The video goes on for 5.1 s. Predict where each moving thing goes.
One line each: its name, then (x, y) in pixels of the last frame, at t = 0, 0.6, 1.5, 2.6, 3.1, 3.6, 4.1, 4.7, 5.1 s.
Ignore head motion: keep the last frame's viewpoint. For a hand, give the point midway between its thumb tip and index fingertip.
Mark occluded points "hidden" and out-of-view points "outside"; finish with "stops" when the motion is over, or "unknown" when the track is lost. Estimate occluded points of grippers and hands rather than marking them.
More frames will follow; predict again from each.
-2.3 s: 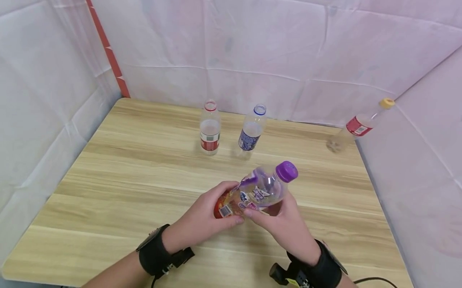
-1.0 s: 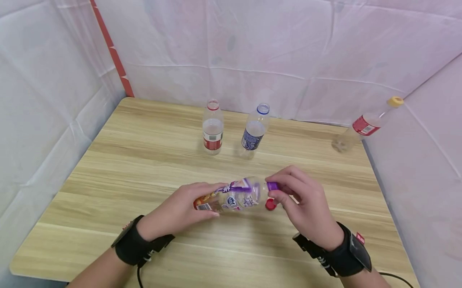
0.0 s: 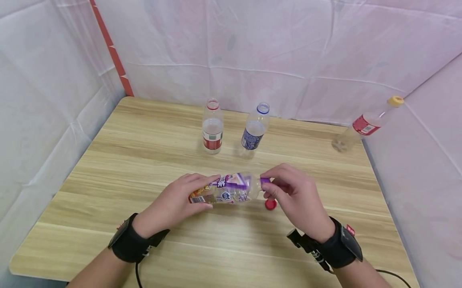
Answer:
right hand: (270, 185) (265, 182) (269, 195) (268, 190) (269, 180) (268, 190) (269, 177) (269, 190) (270, 179)

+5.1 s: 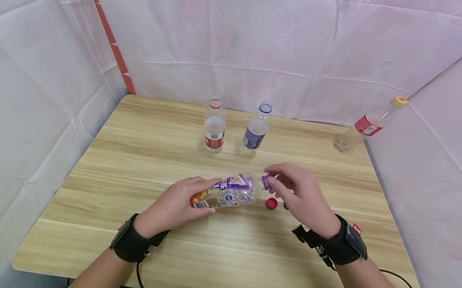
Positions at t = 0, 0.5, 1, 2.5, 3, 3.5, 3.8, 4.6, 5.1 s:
purple bottle cap: (267, 182) (269, 185) (268, 182) (270, 183) (269, 183) (277, 176) (262, 189) (242, 202) (244, 201)
right hand: (272, 178) (271, 190) (273, 184) (272, 184) (270, 186) (280, 181) (266, 193) (243, 198) (245, 197)

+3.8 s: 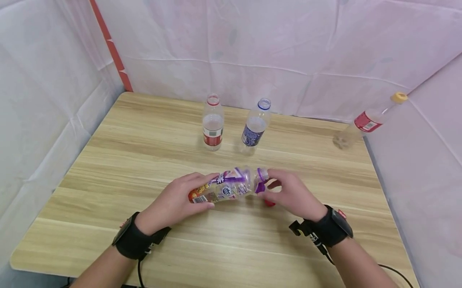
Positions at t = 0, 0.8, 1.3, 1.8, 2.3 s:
clear bottle with purple and orange label: (227, 186) (226, 185) (227, 185) (230, 183) (236, 181)
purple bottle cap: (261, 187) (241, 200) (242, 199) hidden hidden
right hand: (265, 191) (242, 196) (244, 195) (246, 188) (248, 181)

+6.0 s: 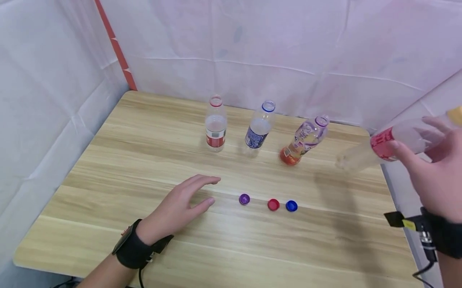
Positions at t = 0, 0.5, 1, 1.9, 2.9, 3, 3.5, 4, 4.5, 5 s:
clear bottle with red label and yellow cap: (390, 144) (318, 180) (296, 212) (275, 229) (256, 210) (256, 210) (253, 214) (251, 216) (253, 209) (251, 215)
left hand: (224, 192) (228, 194) (237, 201) (275, 235) (251, 217) (250, 217) (248, 220) (246, 223) (247, 216) (245, 221)
right hand: (419, 130) (334, 171) (306, 207) (288, 228) (304, 201) (303, 203) (301, 209) (299, 209) (300, 204) (302, 214)

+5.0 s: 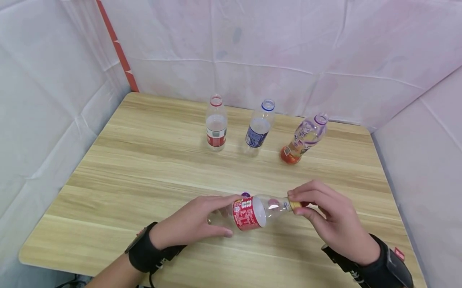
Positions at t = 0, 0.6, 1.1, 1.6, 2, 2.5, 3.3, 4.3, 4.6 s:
right hand: (301, 210) (295, 204) (296, 213) (296, 205) (297, 206) (296, 212) (297, 207) (294, 201) (296, 206)

